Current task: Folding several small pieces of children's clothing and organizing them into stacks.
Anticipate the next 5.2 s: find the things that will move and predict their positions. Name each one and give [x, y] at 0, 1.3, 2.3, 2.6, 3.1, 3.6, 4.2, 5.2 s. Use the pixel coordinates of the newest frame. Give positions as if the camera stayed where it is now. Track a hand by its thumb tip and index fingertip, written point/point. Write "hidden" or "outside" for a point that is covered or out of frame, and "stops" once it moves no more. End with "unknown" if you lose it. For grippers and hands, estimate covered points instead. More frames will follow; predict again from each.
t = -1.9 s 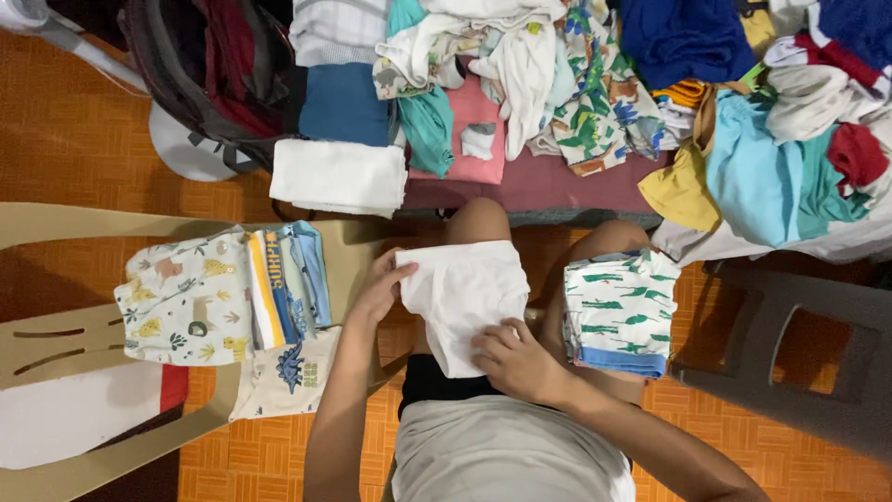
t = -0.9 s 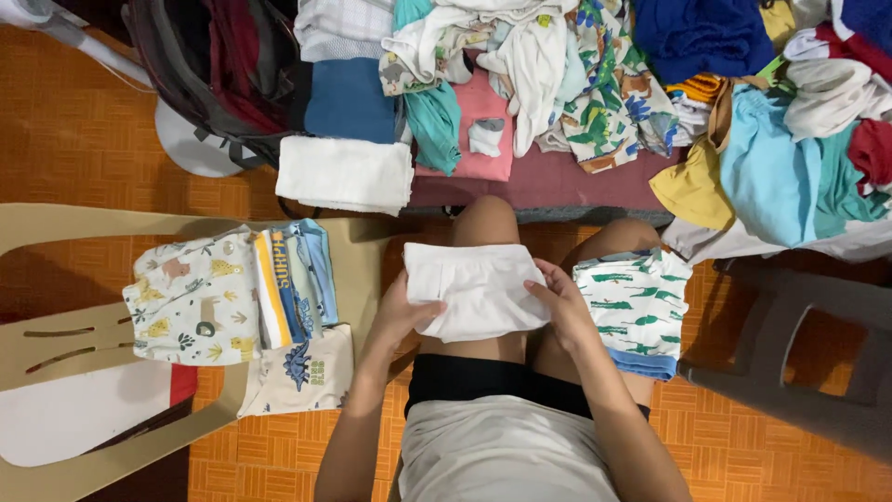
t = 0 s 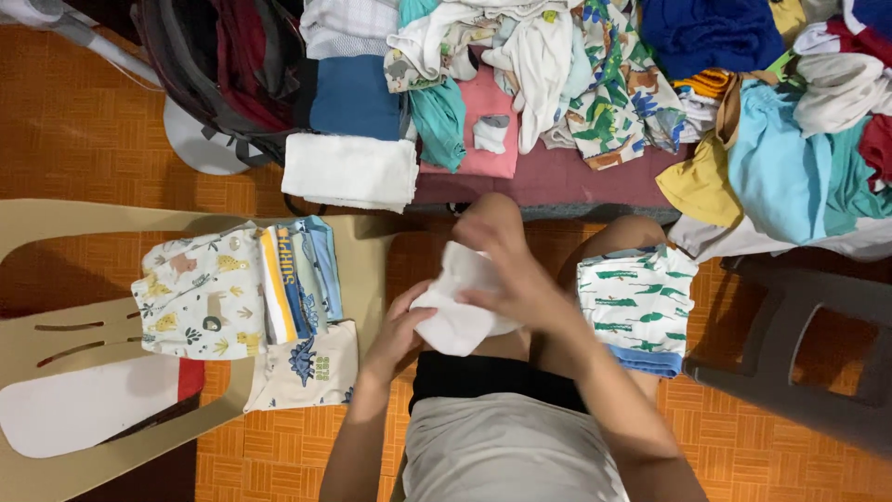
white underpants: [463, 300] [489, 274] [472, 227] stops
white underpants: [502, 6] [502, 6] [502, 6] [502, 6] [502, 6] [502, 6] [478, 9] [477, 180]
white garment with green patch: [538, 70] [538, 70] [538, 70] [538, 70] [535, 70] [516, 22] [526, 33] [526, 33]
left hand: [431, 311]/[436, 283] [481, 291]/[477, 265] [440, 277]/[429, 254] [441, 257]/[435, 238] [463, 214]/[459, 189] [463, 135]/[457, 110] [444, 138]/[437, 117] [401, 222]/[402, 208]
right hand: [459, 299]/[453, 231] [491, 312]/[492, 269] [537, 73]/[549, 73] [565, 23]/[569, 17] [554, 47]/[558, 48] outside [492, 56]/[489, 41] [563, 180]/[538, 169]

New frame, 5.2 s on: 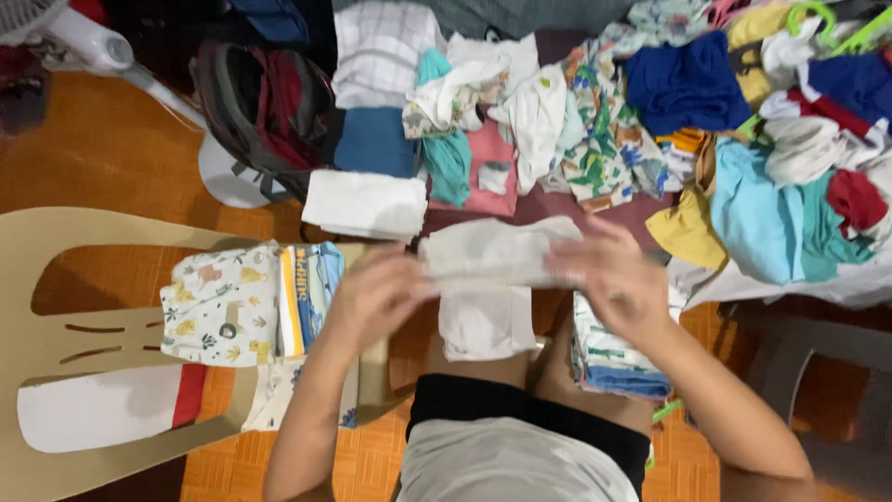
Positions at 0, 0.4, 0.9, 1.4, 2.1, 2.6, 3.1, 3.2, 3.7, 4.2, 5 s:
white underpants: [495, 254] [483, 339] [480, 334] [484, 346] [475, 369] [468, 359] [477, 322] [476, 321] [481, 318] [480, 314] [493, 325]
left hand: [422, 291]/[424, 279] [464, 435]/[469, 402] [463, 402]/[448, 395] [471, 340]/[454, 320] [451, 364]/[459, 339] [444, 357]/[456, 324] [449, 321]/[439, 292] [451, 324]/[439, 291] [440, 318]/[426, 278] [503, 364]/[495, 300] [423, 266]/[412, 237]
right hand: [578, 262]/[555, 251] [545, 386]/[529, 366] [511, 312]/[519, 307] [512, 329]/[523, 300] [512, 369]/[518, 346] [481, 398]/[482, 362] [501, 318]/[514, 282] [507, 315]/[512, 289] [521, 320]/[531, 300] [505, 356]/[491, 289] [449, 141]/[446, 139]

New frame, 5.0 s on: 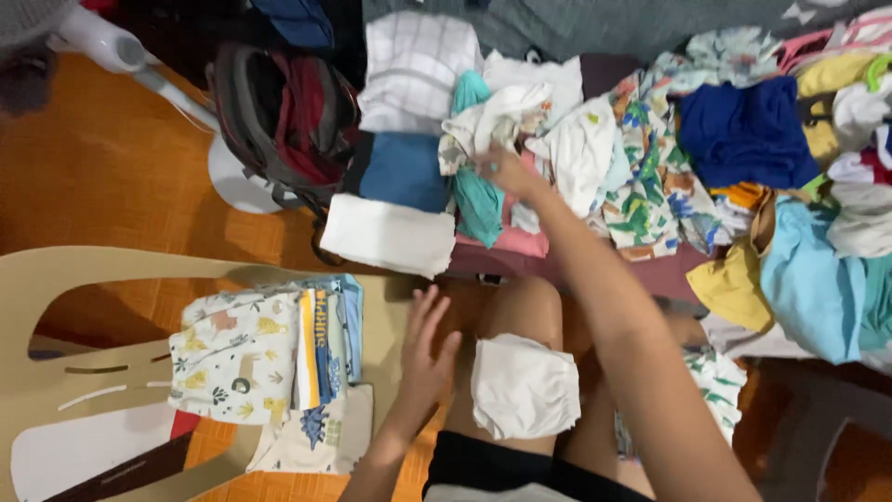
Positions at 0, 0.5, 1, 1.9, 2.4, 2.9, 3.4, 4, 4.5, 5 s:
white underpants: [491, 119] [509, 123] [583, 426] [530, 435] [517, 407] [527, 423] [505, 452] [545, 436] [559, 435] [543, 440]
left hand: [457, 333]/[447, 298] [455, 331]/[449, 301] [553, 365]/[533, 289] [477, 414]/[489, 410] [458, 396]/[450, 388] [464, 402]/[462, 396] [476, 442]/[483, 400] [498, 425]/[488, 389] [502, 441]/[511, 434] [473, 411]/[489, 394]
right hand: [483, 167]/[480, 163] [528, 110]/[521, 105] [610, 338]/[592, 325] [565, 432]/[552, 424] [581, 408]/[579, 387] [582, 422]/[593, 381] outside/[470, 492] [566, 436]/[567, 395] [595, 426]/[586, 382] [573, 426]/[560, 386]

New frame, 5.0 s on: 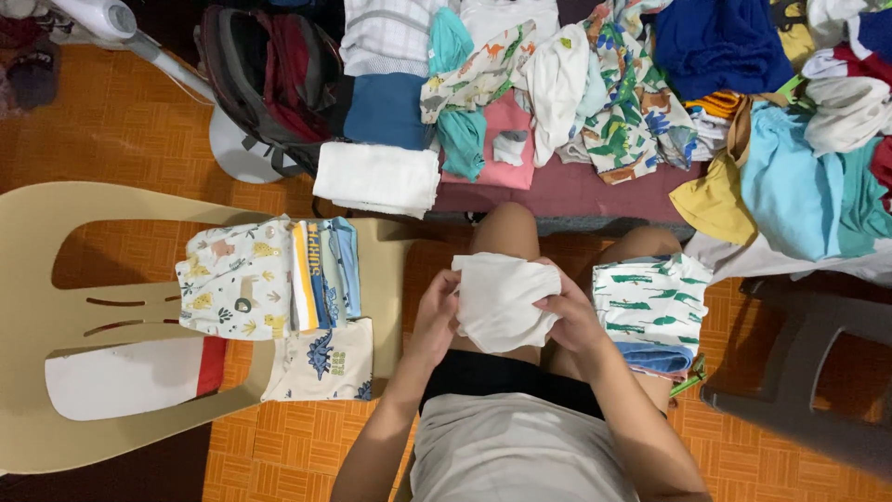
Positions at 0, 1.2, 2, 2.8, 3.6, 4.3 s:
white underpants: [506, 300] [504, 279] [504, 293] stops
white dinosaur-print shorts: [475, 75] [475, 75] [495, 59] [631, 177] [707, 219] [652, 256]
left hand: [447, 293]/[465, 285] [522, 302]/[517, 257] [471, 55]/[466, 46] [523, 141]/[539, 130] [597, 151]/[604, 140] [645, 202]/[646, 197]
right hand: [540, 300]/[527, 270] [507, 330]/[509, 265] [572, 258]/[591, 209] [703, 194]/[695, 184] [790, 236]/[792, 215] [672, 289]/[676, 213]

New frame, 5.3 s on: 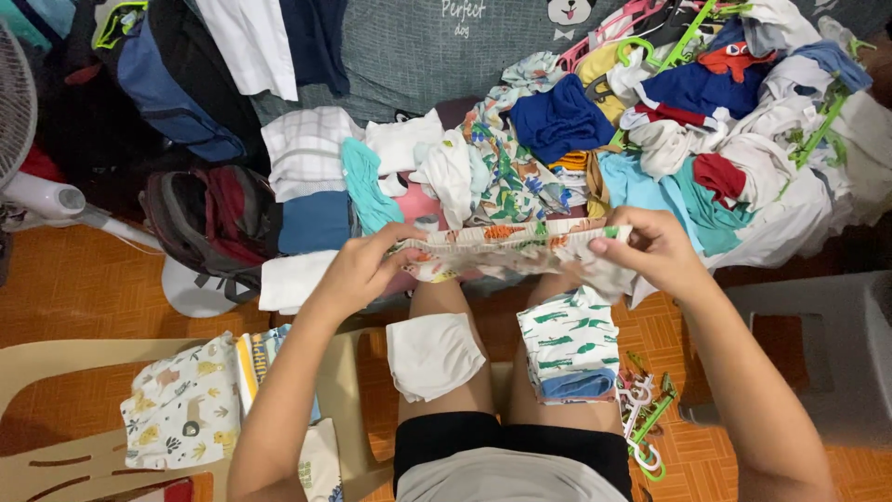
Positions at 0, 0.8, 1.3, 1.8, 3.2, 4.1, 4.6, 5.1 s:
white dinosaur-print shorts: [513, 255] [516, 261] [508, 274] [529, 312] [568, 325] [567, 335] stops
left hand: [412, 256]/[419, 234] [495, 244]/[496, 206] [492, 269]/[507, 229] [532, 308]/[532, 285] [597, 402]/[603, 366] [532, 314]/[531, 313] [519, 296]/[522, 303] [520, 289]/[521, 293]
right hand: [598, 252]/[609, 252] [539, 252]/[532, 202] [533, 311]/[513, 253] [547, 326]/[541, 271] [592, 319]/[604, 284] [564, 377]/[548, 343] [560, 375]/[538, 350] [561, 372]/[538, 348]

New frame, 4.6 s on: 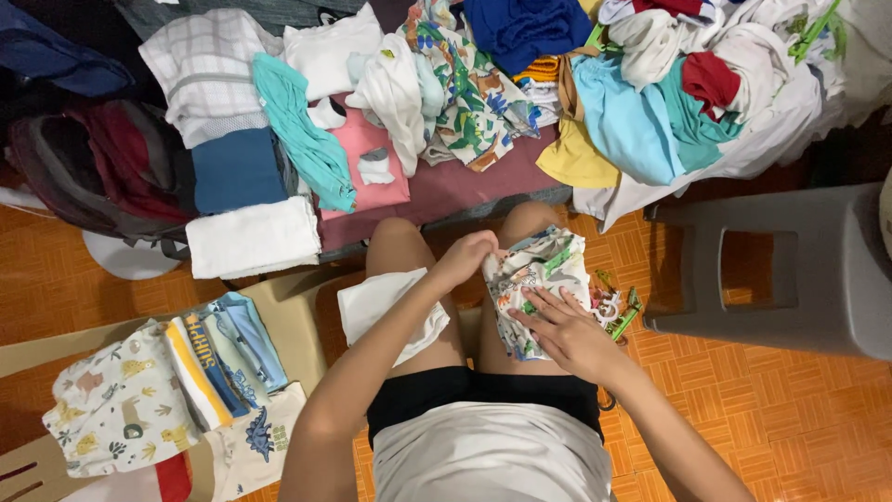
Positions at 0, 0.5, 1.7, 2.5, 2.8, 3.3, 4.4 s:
left hand: [491, 246]/[495, 253] [492, 239]/[493, 243] [511, 258]/[517, 253] [514, 244]/[510, 252] [501, 258]/[489, 252] [571, 284]/[584, 250] [535, 255]/[522, 246]
right hand: [535, 338]/[511, 313] [536, 335]/[512, 311] [531, 337]/[534, 283] [529, 340]/[536, 281] [528, 337]/[538, 280] [519, 347]/[527, 309] [514, 349]/[527, 307]

